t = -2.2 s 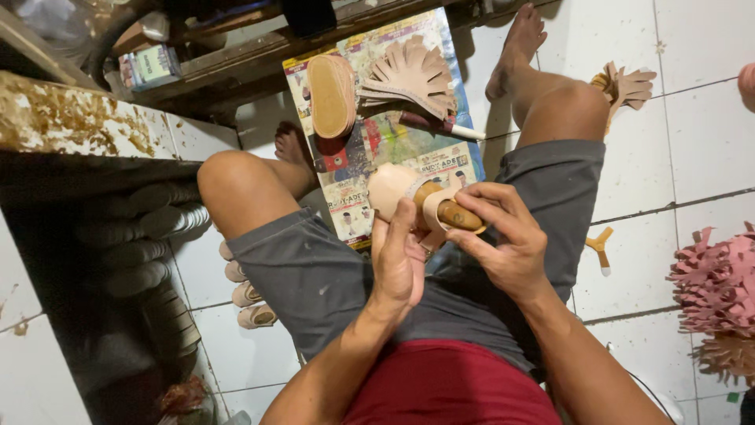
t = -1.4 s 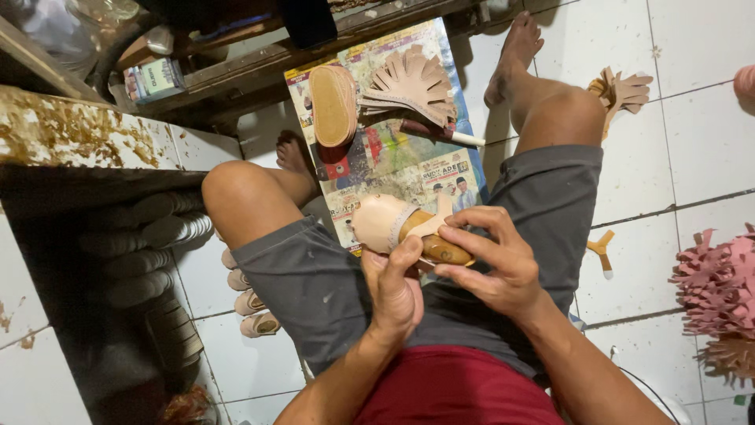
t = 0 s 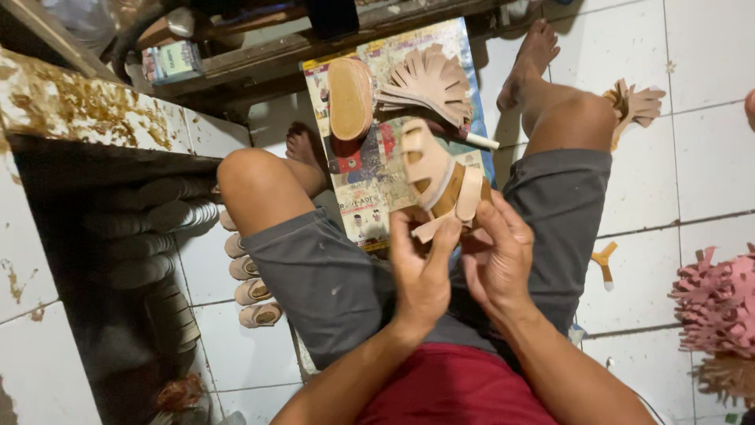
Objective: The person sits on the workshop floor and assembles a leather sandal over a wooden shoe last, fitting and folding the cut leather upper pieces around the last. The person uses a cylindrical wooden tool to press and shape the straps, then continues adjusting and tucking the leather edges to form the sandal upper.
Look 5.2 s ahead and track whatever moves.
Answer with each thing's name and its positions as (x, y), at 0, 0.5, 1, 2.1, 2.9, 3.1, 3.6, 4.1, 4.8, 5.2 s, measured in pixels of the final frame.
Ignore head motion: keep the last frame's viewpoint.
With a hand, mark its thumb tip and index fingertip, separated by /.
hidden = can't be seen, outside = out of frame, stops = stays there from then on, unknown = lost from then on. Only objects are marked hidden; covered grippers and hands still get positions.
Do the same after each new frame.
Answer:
beige leather sandal on wooden last: (441, 183) (416, 161) (301, 218) (327, 217) (350, 242) (352, 245) (369, 206) (358, 199) (358, 216) (317, 213)
left hand: (450, 224)/(430, 210) (405, 207)/(384, 201) (308, 223)/(293, 215) (326, 245)/(308, 233) (347, 268)/(324, 264) (349, 267)/(325, 262) (344, 243)/(339, 244) (315, 242)/(355, 210) (332, 242)/(373, 233) (321, 242)/(295, 240)
right hand: (484, 206)/(473, 184) (439, 209)/(441, 196) (311, 216)/(308, 206) (324, 234)/(311, 180) (340, 226)/(334, 215) (342, 223)/(340, 214) (387, 193)/(339, 157) (334, 165)/(335, 177) (335, 193)/(352, 159) (333, 223)/(306, 175)

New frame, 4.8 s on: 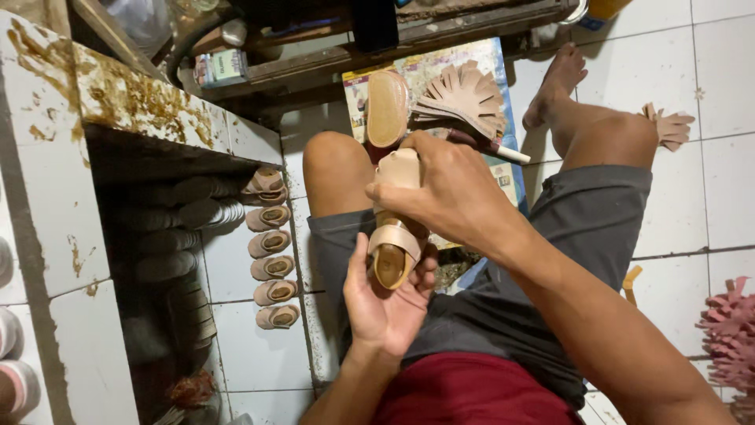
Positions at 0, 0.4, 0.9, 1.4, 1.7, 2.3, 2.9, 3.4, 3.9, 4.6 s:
beige leather sandal on wooden last: (396, 218) (359, 212) (368, 218) (368, 225) (371, 220) (372, 229) (415, 187) (436, 197) (435, 216) (438, 243)
left hand: (368, 244)/(408, 237) (358, 242)/(334, 238) (366, 243)/(338, 241) (366, 244)/(344, 242) (365, 243)/(341, 242) (369, 251)/(353, 236) (419, 236)/(370, 213) (426, 237)/(404, 185) (420, 244)/(406, 199) (418, 241)/(430, 220)
right hand: (381, 193)/(396, 163) (375, 223)/(353, 175) (353, 202)/(350, 190) (364, 207)/(360, 199) (363, 199)/(361, 191) (397, 241)/(382, 228) (444, 222)/(434, 186) (454, 231)/(436, 200) (454, 243)/(442, 206) (477, 236)/(455, 211)

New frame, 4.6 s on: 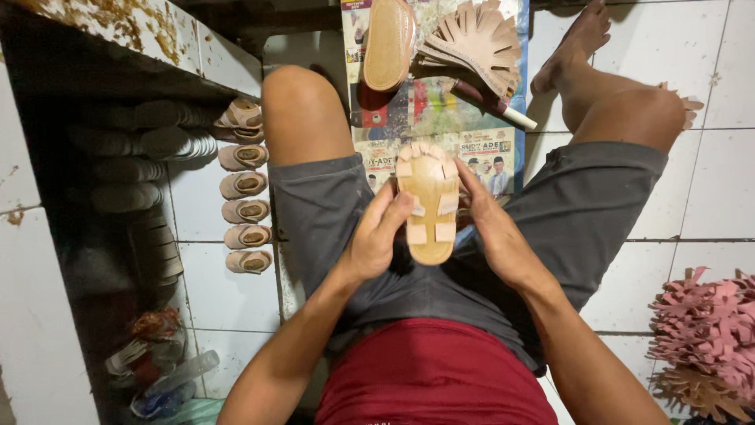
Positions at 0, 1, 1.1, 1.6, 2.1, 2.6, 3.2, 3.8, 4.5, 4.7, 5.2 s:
beige leather sandal on wooden last: (428, 202) (437, 226) (437, 224) (434, 235) (430, 267) (430, 274) (426, 233) (399, 186) (413, 196) (409, 185) (417, 177)
left hand: (408, 197)/(423, 176) (407, 209)/(432, 191) (409, 210)/(433, 190) (430, 238)/(432, 202) (418, 244)/(436, 227) (422, 238)/(433, 240) (375, 209)/(406, 167) (336, 164)/(409, 138) (351, 188)/(325, 113) (332, 172)/(369, 140) (308, 169)/(302, 105)
right hand: (472, 200)/(451, 170) (488, 188)/(442, 176) (486, 183)/(441, 173) (464, 207)/(440, 188) (452, 226)/(422, 218) (443, 238)/(423, 225) (451, 285)/(450, 260) (438, 242)/(421, 230) (443, 233)/(439, 231) (430, 233)/(426, 226) (442, 216)/(433, 213)

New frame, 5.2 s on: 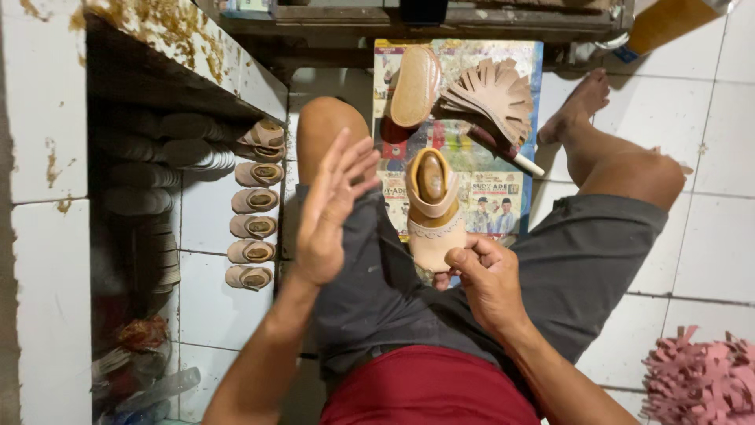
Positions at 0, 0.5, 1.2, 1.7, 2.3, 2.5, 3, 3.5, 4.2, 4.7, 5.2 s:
beige leather sandal on wooden last: (435, 213) (423, 271) (344, 192) (357, 165) (366, 169) (363, 172) (373, 171) (371, 175) (374, 183) (362, 188) (369, 190)
maroon and white cylindrical tool: (506, 150) (506, 150) (475, 192) (353, 202) (372, 197) (412, 203) (397, 202) (426, 175) (397, 175) (418, 155) (407, 176)
left hand: (346, 194)/(343, 137) (412, 280)/(450, 226) (286, 151)/(354, 140) (331, 116)/(363, 158) (349, 118)/(371, 160) (348, 119)/(369, 161) (353, 119)/(373, 166) (344, 121)/(374, 164) (352, 127)/(375, 167) (382, 194)/(373, 135) (393, 201)/(392, 148)
right hand: (456, 251)/(447, 248) (455, 255)/(448, 276) (493, 208)/(492, 208) (383, 224)/(373, 188) (406, 216)/(397, 189) (431, 216)/(420, 186) (421, 221)/(413, 194) (443, 195)/(439, 166) (418, 195)/(413, 169) (437, 177)/(431, 146) (425, 187)/(417, 160)

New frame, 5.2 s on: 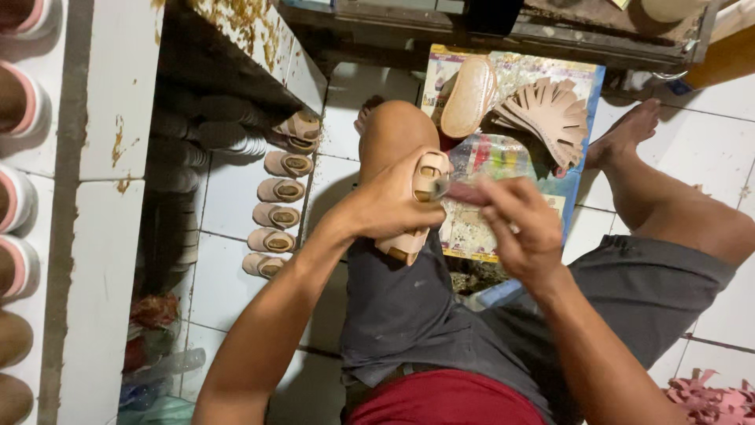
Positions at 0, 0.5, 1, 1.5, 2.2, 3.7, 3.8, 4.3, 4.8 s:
beige leather sandal on wooden last: (420, 201) (418, 208) (422, 195) (428, 184) (429, 183) (431, 191) (437, 194) (455, 204) (457, 201)
maroon and white cylindrical tool: (467, 194) (443, 191) (485, 193) (490, 189) (482, 192) (477, 202) (493, 201) (507, 169) (496, 141)
left hand: (444, 216)/(450, 160) (438, 214)/(448, 173) (457, 206)/(458, 138) (441, 218)/(453, 155) (446, 214)/(456, 158) (445, 215)/(459, 152) (450, 220)/(464, 152) (477, 214)/(499, 159) (449, 191)/(414, 140)
right hand: (478, 204)/(476, 176) (466, 206)/(464, 179) (486, 202)/(485, 176) (492, 204)/(492, 176) (490, 205)/(488, 176) (491, 209)/(489, 180) (496, 208)/(497, 177) (505, 194)/(495, 176) (497, 173)/(498, 145)

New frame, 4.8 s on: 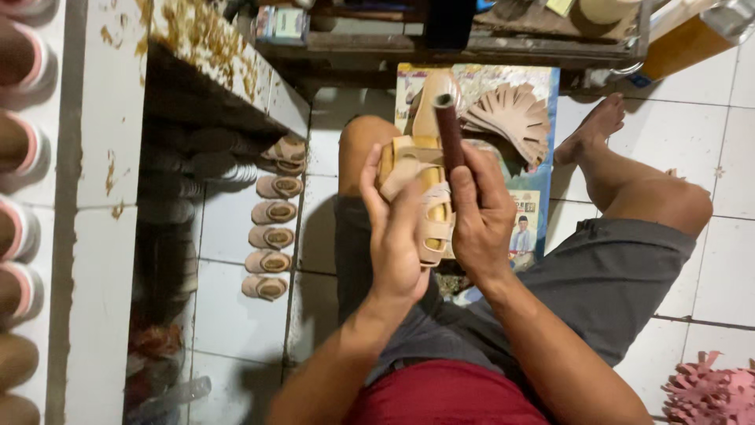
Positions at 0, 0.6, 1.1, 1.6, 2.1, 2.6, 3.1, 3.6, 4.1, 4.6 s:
beige leather sandal on wooden last: (422, 198) (408, 211) (405, 212) (410, 209) (373, 183) (385, 183) (389, 181) (386, 185) (386, 189) (387, 192)
maroon and white cylindrical tool: (451, 142) (455, 242) (468, 233) (436, 256) (469, 202) (438, 209) (400, 227) (396, 199) (412, 204) (438, 180)
left hand: (411, 189)/(379, 148) (393, 178)/(405, 180) (394, 178)/(411, 176) (394, 179)/(418, 179) (358, 155)/(347, 132) (378, 157)/(359, 130) (381, 163)/(363, 134) (382, 167)/(369, 135) (380, 169)/(367, 136) (382, 174)/(370, 142)
right hand: (455, 170)/(453, 145) (462, 243)/(458, 222) (475, 241)/(474, 216) (468, 259)/(463, 238) (476, 218)/(471, 192) (445, 223)/(437, 198) (431, 231)/(424, 208) (429, 213)/(420, 190) (434, 215)/(427, 192) (449, 188)/(442, 163)

